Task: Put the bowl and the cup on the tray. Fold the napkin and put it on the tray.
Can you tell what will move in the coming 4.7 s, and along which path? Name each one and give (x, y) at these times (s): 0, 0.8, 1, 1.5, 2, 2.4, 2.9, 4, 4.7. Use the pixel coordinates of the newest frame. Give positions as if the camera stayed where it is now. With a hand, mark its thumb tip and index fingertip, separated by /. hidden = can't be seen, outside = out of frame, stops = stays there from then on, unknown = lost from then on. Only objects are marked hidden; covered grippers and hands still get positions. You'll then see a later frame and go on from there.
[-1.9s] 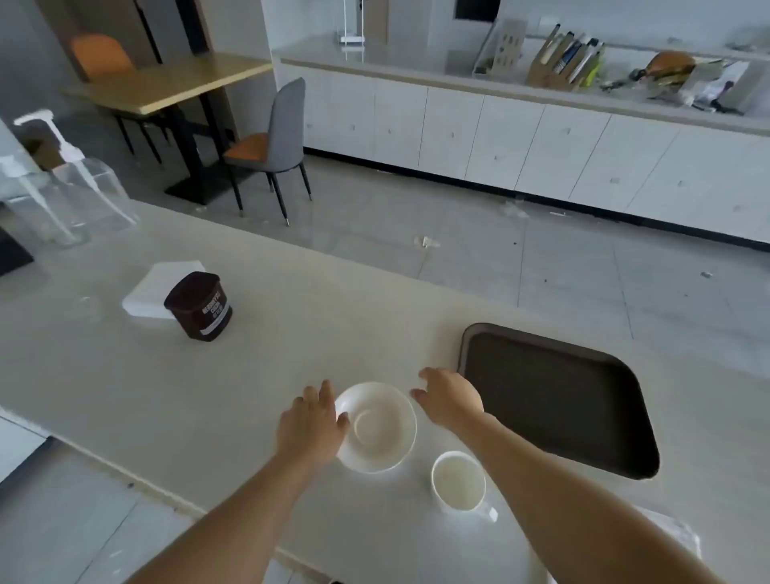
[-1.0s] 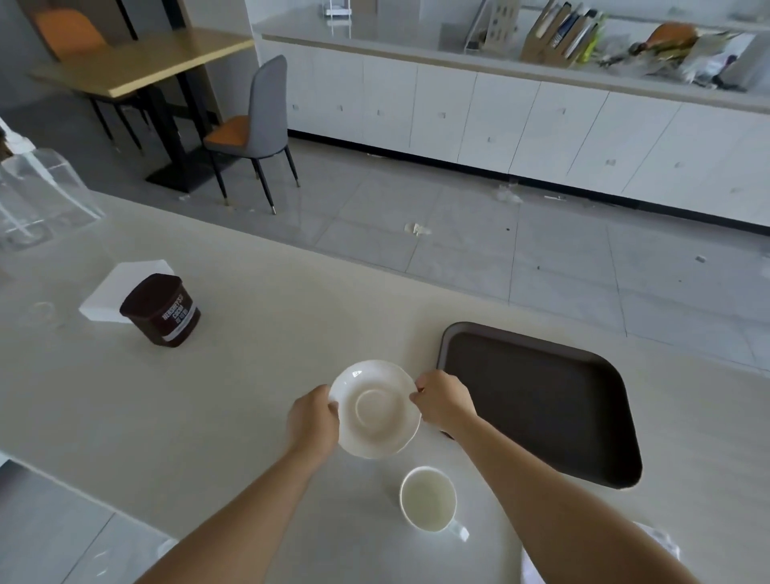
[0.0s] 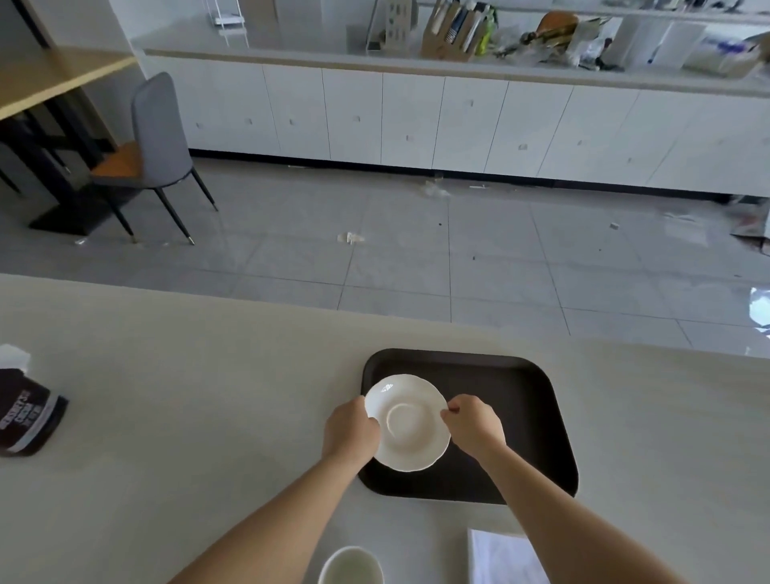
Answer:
white cup with handle: (351, 571) (351, 571) (351, 571) (351, 571) (352, 573) (440, 496) (488, 440) stops
left hand: (361, 420)/(367, 419) (341, 446)/(338, 417) (321, 469)/(316, 440) (323, 481)/(307, 449) (322, 482)/(307, 449) (323, 482)/(308, 448) (322, 481)/(307, 448) (327, 496)/(311, 457) outside/(460, 575)
right hand: (448, 414)/(445, 424) (442, 426)/(444, 414) (420, 463)/(418, 456) outside/(400, 579) outside (460, 531)/(462, 532) (505, 467)/(502, 490) (504, 484)/(516, 478) outside

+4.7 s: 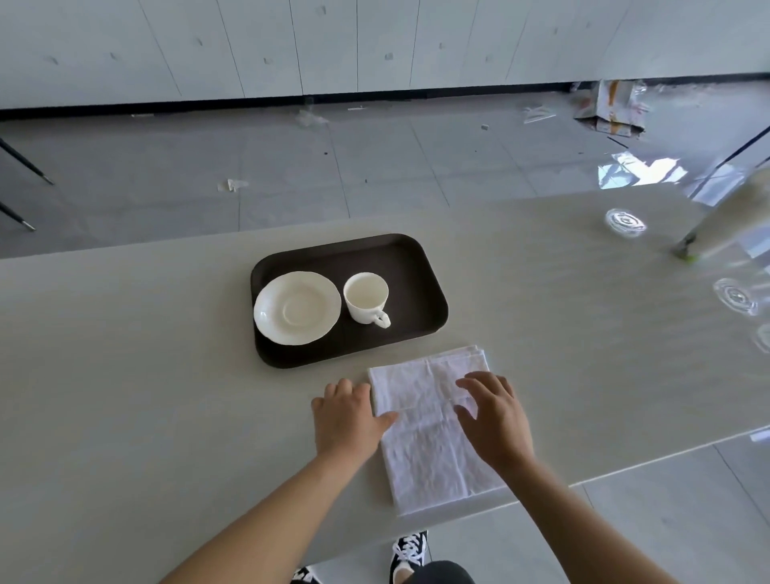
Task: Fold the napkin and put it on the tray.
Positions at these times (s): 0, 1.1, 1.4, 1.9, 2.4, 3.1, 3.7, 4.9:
white cloth napkin: (436, 427) (444, 423) (444, 409) (441, 408) (435, 396) (437, 392) (433, 392) (450, 383)
left hand: (396, 410)/(366, 402) (390, 488)/(391, 484) (393, 443)/(387, 449) (380, 431)/(377, 401) (366, 396)/(369, 384) (403, 410)/(388, 370) (390, 407)/(364, 397) (401, 389)/(396, 370)
right hand: (457, 411)/(460, 386) (481, 468)/(481, 453) (500, 466)/(493, 444) (488, 400)/(496, 397) (472, 369)/(477, 367) (466, 382)/(467, 351) (461, 377)/(467, 346) (485, 381)/(493, 400)

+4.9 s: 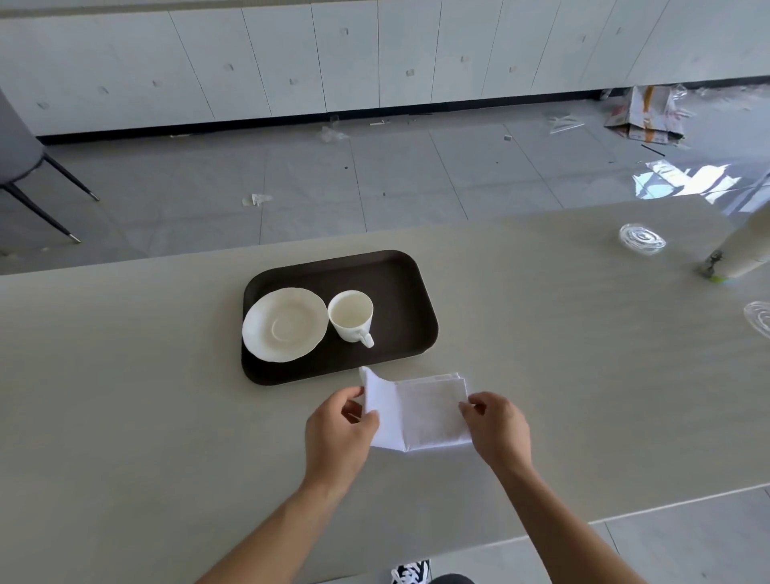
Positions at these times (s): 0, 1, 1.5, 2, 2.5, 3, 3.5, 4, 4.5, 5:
white cloth napkin: (416, 412) (431, 403) (433, 404) (434, 406) (435, 393) (436, 315) (419, 302) (416, 307) (417, 306) (410, 302)
left hand: (373, 414)/(370, 393) (479, 479)/(468, 423) (428, 466)/(423, 456) (407, 461)/(414, 454) (406, 429)/(416, 424) (385, 352)/(400, 351) (383, 314)/(387, 312) (387, 320)/(390, 308) (390, 310)/(396, 303) (340, 317)/(343, 311)
right hand: (470, 408)/(477, 429) (463, 381)/(458, 367) (475, 419)/(477, 414) (465, 424)/(474, 432) (463, 410)/(468, 416) (455, 336)/(459, 345) (432, 317)/(437, 324) (425, 317)/(435, 316) (430, 315)/(440, 307) (408, 321)/(408, 316)

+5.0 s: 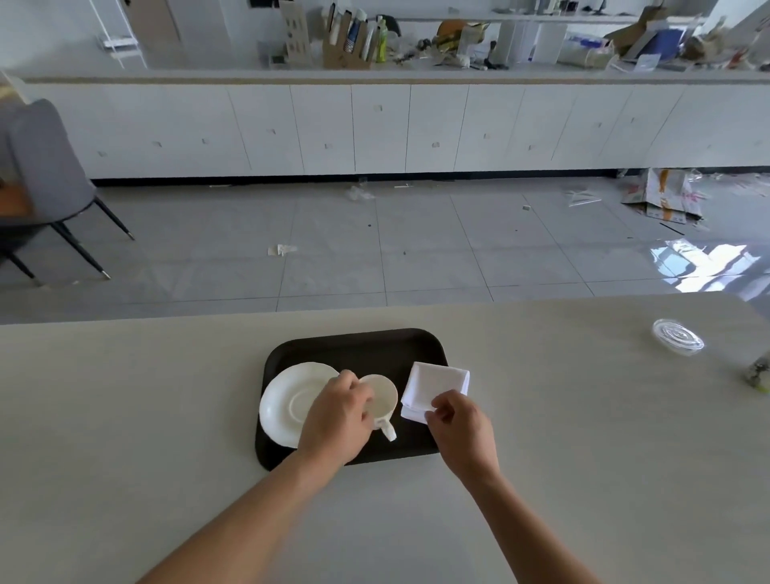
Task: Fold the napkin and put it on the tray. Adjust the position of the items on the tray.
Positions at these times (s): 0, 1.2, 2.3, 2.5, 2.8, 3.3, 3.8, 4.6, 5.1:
white shallow bowl: (300, 403) (303, 404) (299, 375) (300, 375) (302, 370) stops
left hand: (363, 407)/(366, 400) (257, 410)/(260, 421) (248, 435)/(249, 424) stops
right hand: (434, 415)/(434, 410) (330, 434)/(322, 442) (322, 402)/(325, 396) (320, 408)/(323, 404) (325, 399)/(326, 393) (317, 399)/(323, 394) (315, 401)/(321, 397) (382, 426)/(378, 427) (377, 423)/(381, 440)

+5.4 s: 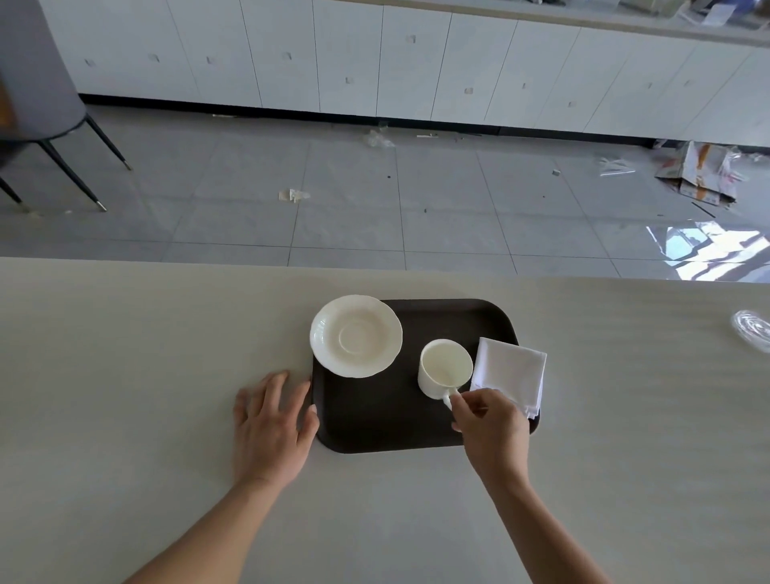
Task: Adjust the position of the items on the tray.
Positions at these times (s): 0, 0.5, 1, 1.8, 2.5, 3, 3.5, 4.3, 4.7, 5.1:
white cup with handle: (445, 368) (434, 331) (431, 328) stops
white cloth napkin: (509, 376) (509, 376) (509, 376) (509, 376) (506, 376) (507, 376) (496, 373) (489, 363) (487, 350) (480, 341)
left hand: (306, 408)/(301, 391) (306, 409)/(301, 391) (306, 409)/(301, 391) (306, 409)/(301, 392) (347, 405)/(338, 393) (483, 371)/(468, 372) (475, 384)/(468, 378) (479, 394)/(472, 370) (478, 373)/(476, 357) (475, 373)/(468, 351)
right hand: (454, 396)/(456, 413) (439, 352)/(436, 368) (433, 348)/(434, 366) (433, 343)/(437, 358) (531, 380)/(540, 401) (529, 381)/(541, 394) (521, 372)/(524, 362) (516, 403)/(514, 364) (514, 386)/(517, 372) (508, 374)/(511, 364)

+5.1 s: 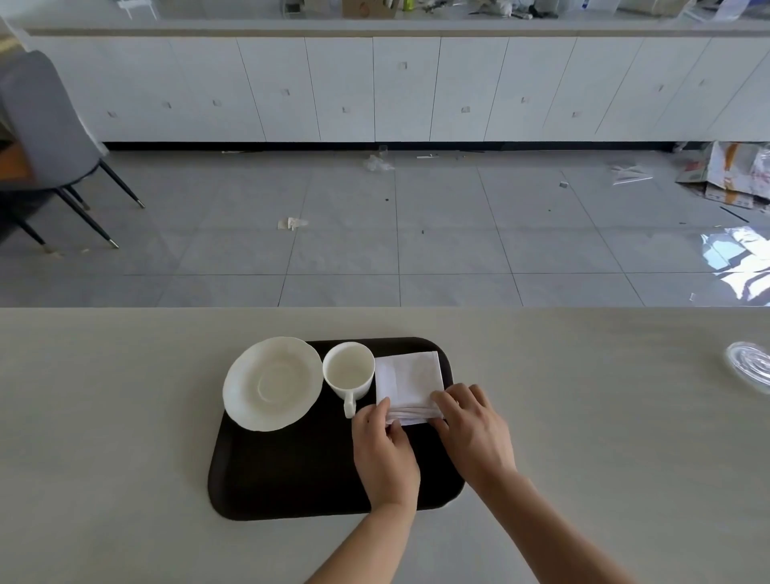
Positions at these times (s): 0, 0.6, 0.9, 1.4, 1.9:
left hand: (392, 426)/(387, 400) (408, 460)/(397, 406) (413, 469)/(399, 415) (414, 462)/(394, 412) (419, 450)/(394, 404)

